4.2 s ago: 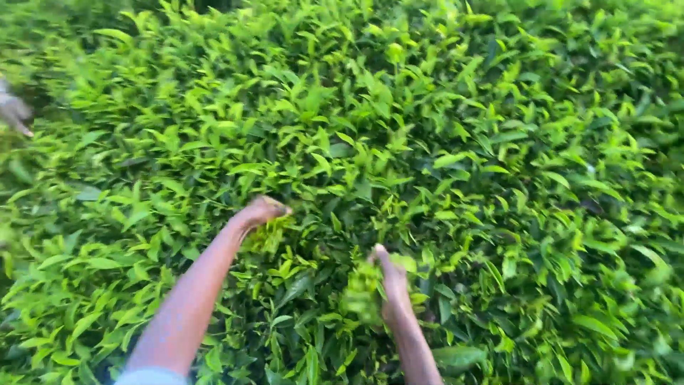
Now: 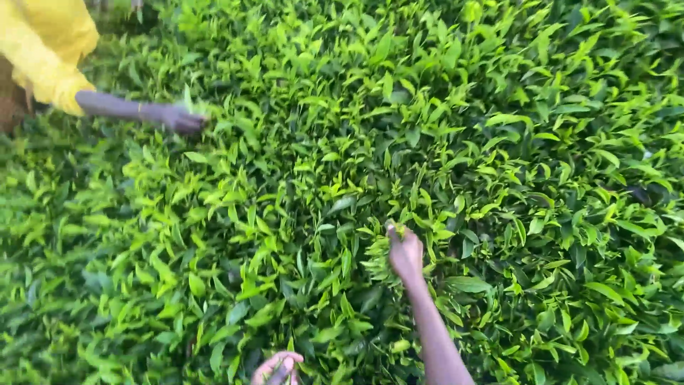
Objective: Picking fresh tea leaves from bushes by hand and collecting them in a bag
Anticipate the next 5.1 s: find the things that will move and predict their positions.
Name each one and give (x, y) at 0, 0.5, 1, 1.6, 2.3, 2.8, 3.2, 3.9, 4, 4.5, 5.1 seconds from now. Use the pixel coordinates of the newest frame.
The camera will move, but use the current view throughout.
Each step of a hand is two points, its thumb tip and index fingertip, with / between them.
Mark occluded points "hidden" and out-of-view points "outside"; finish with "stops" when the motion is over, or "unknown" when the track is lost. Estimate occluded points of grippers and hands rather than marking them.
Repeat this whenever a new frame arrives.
bunch of fresh tea leaves: hidden (297, 357) (314, 294) (321, 352) (335, 311) (303, 345) (310, 352) (329, 365) (333, 380) outside outside
bunch of fresh tea leaves: (379, 258) (359, 268) (416, 307) (383, 320) (397, 336) (355, 338) (383, 361) (381, 360) (376, 356) (357, 341) outside
right hand: (389, 232)/(395, 227) (368, 240)/(377, 223) (440, 249)/(410, 284) (382, 280)/(382, 273) (407, 284)/(392, 305) (341, 309)/(339, 282) (368, 317)/(367, 339) (378, 308)/(369, 348) (372, 310)/(365, 325) (344, 310)/(344, 310) (303, 367)/(291, 347)

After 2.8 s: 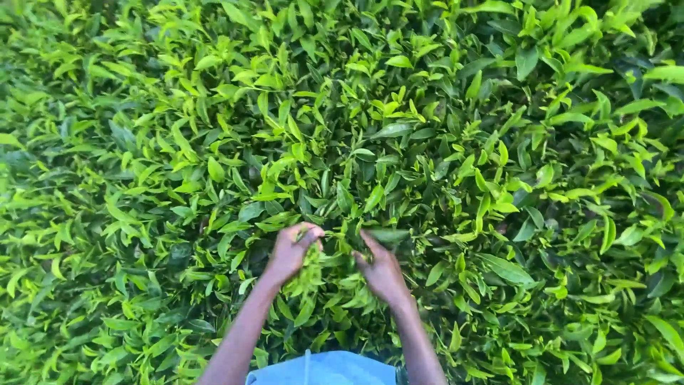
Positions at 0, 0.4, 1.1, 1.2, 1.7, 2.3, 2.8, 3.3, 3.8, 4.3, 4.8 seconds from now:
bunch of fresh tea leaves: (307, 275) (313, 280) (328, 304) (327, 316) (258, 298) (231, 345) (270, 301) (268, 321) (256, 344) outside outside
bunch of fresh tea leaves: (361, 289) (383, 326) (382, 323) (378, 315) (363, 286) (311, 325) (366, 349) (340, 329) (336, 341) (309, 355) (274, 363)
left hand: (317, 229)/(323, 231) (340, 254)/(322, 248) (335, 275)/(347, 251) (330, 280)/(349, 274) (259, 254)/(266, 258) (234, 299)/(237, 298) (284, 269)/(276, 263) (273, 275)/(274, 286) (239, 304)/(251, 310) (210, 359)/(221, 349) outside
right hand: (355, 256)/(362, 226) (382, 278)/(373, 297) (397, 274)/(373, 305) (389, 271)/(376, 279) (358, 253)/(359, 251) (302, 294)/(295, 270) (352, 296)/(348, 309) (325, 288)/(325, 297) (313, 304)/(317, 316) (284, 321)/(288, 332) (253, 335)/(260, 344)

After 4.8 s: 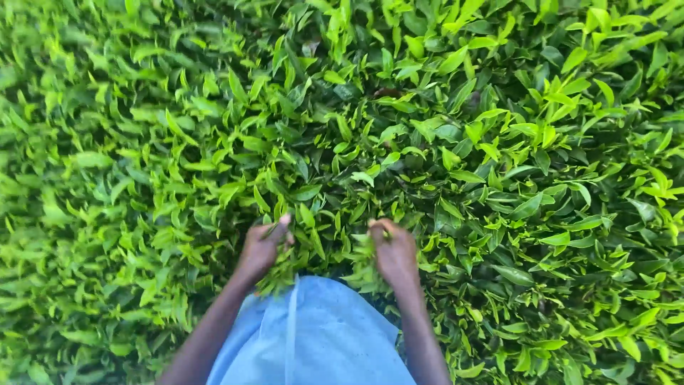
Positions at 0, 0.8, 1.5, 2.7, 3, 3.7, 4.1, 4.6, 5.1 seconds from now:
bunch of fresh tea leaves: (279, 271) (224, 281) (222, 263) (217, 252) (249, 285) (264, 283) (282, 305) (314, 265) (227, 247)
bunch of fresh tea leaves: (366, 265) (322, 276) (287, 277) (295, 305) (305, 314) (307, 303) (326, 337) (325, 317) (338, 325)
left hand: (290, 225)/(295, 241) (241, 238)/(245, 240) (222, 226)/(228, 224) (241, 214)/(249, 215) (276, 244)/(276, 253) (289, 260)/(293, 258) (313, 295)/(298, 295) (335, 241)/(332, 245) (245, 204)/(253, 215)
right hand: (369, 230)/(363, 240) (314, 245)/(314, 253) (273, 260)/(275, 243) (295, 285)/(301, 289) (304, 278)/(297, 275) (316, 274)/(322, 296) (330, 307)/(330, 307) (333, 286)/(333, 288) (340, 279)/(344, 259)

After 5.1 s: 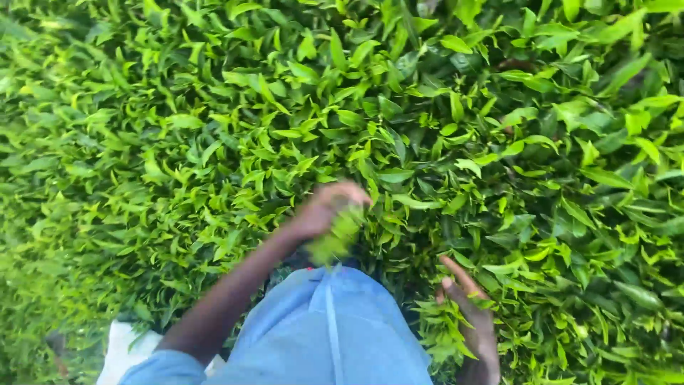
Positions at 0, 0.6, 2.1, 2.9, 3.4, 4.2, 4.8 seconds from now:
bunch of fresh tea leaves: (336, 235) (260, 182) (304, 176) (312, 154) (309, 158) (288, 131) (319, 62)
bunch of fresh tea leaves: (442, 328) (392, 274) (345, 200) (396, 157) (419, 170) (395, 110) (395, 106)
left hand: (356, 193)/(362, 204) (299, 154)/(298, 156) (325, 141)/(320, 137) (316, 124)/(320, 118) (337, 127)/(333, 125) (342, 105)/(355, 93) (341, 31)/(349, 33)
right hand: (450, 282)/(446, 258) (399, 232)/(395, 219) (357, 167)/(369, 162) (417, 124)/(424, 109) (416, 127)/(413, 109) (415, 52)/(400, 87) (418, 55)/(399, 84)

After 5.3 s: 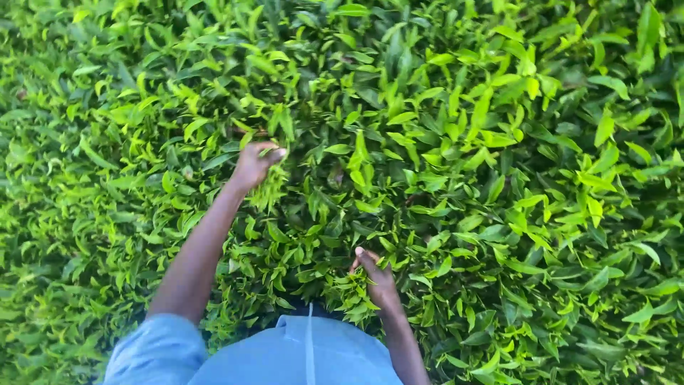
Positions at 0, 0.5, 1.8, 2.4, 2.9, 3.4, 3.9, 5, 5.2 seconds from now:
bunch of fresh tea leaves: (267, 187) (332, 197) (316, 209) (311, 211) (280, 214) (313, 159) (374, 138) (429, 157) (429, 176)
bunch of fresh tea leaves: (354, 293) (392, 299) (358, 199) (374, 224) (384, 154) (370, 158) (396, 171) (422, 211) (438, 227)
left hand: (278, 164)/(279, 162) (333, 157)/(339, 155) (326, 189)/(334, 181) (338, 185)/(345, 175) (321, 180)/(336, 171) (333, 119)/(341, 121) (406, 122)/(401, 117) (459, 155)/(438, 151) (453, 154)/(429, 166)
right hand: (363, 253)/(357, 274) (406, 260)/(414, 265) (358, 175)/(367, 173) (357, 179)/(354, 188) (402, 139)/(404, 144) (421, 137)/(399, 150) (425, 156)/(418, 149) (461, 197)/(452, 189) (474, 215)/(465, 205)

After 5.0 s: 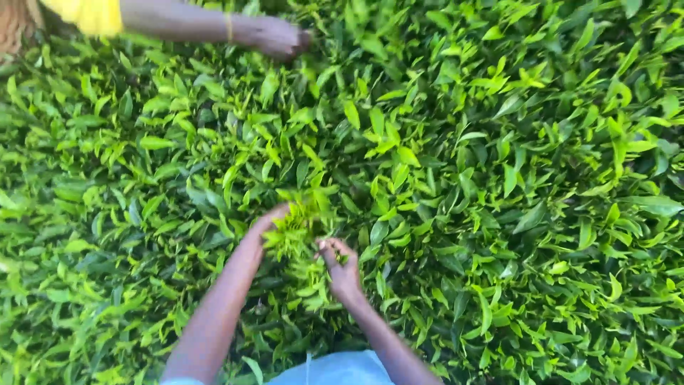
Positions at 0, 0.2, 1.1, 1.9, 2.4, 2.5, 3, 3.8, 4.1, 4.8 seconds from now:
bunch of fresh tea leaves: (289, 233) (295, 251) (312, 298) (343, 243) (354, 243) (355, 254) (353, 211) (326, 237) (304, 252) (301, 227)
bunch of fresh tea leaves: (312, 280) (331, 280) (385, 236) (407, 244) (403, 236) (394, 222) (392, 204) (400, 196) (388, 201) (378, 202)
left hand: (302, 213)/(293, 220) (291, 224)/(290, 244) (306, 248)/(300, 256) (348, 195)/(348, 206) (371, 214)/(370, 217) (372, 219)/(372, 223) (349, 175)/(350, 175) (324, 200)/(318, 209) (303, 217)/(303, 209) (293, 190)/(299, 183)
right hand: (325, 242)/(317, 242) (343, 246)/(334, 244) (395, 203)/(403, 193) (409, 209)/(405, 196) (418, 187)/(414, 201) (416, 198)/(414, 200) (414, 175)/(404, 172) (388, 184)/(390, 175) (382, 173)/(394, 149) (384, 167)/(374, 175)

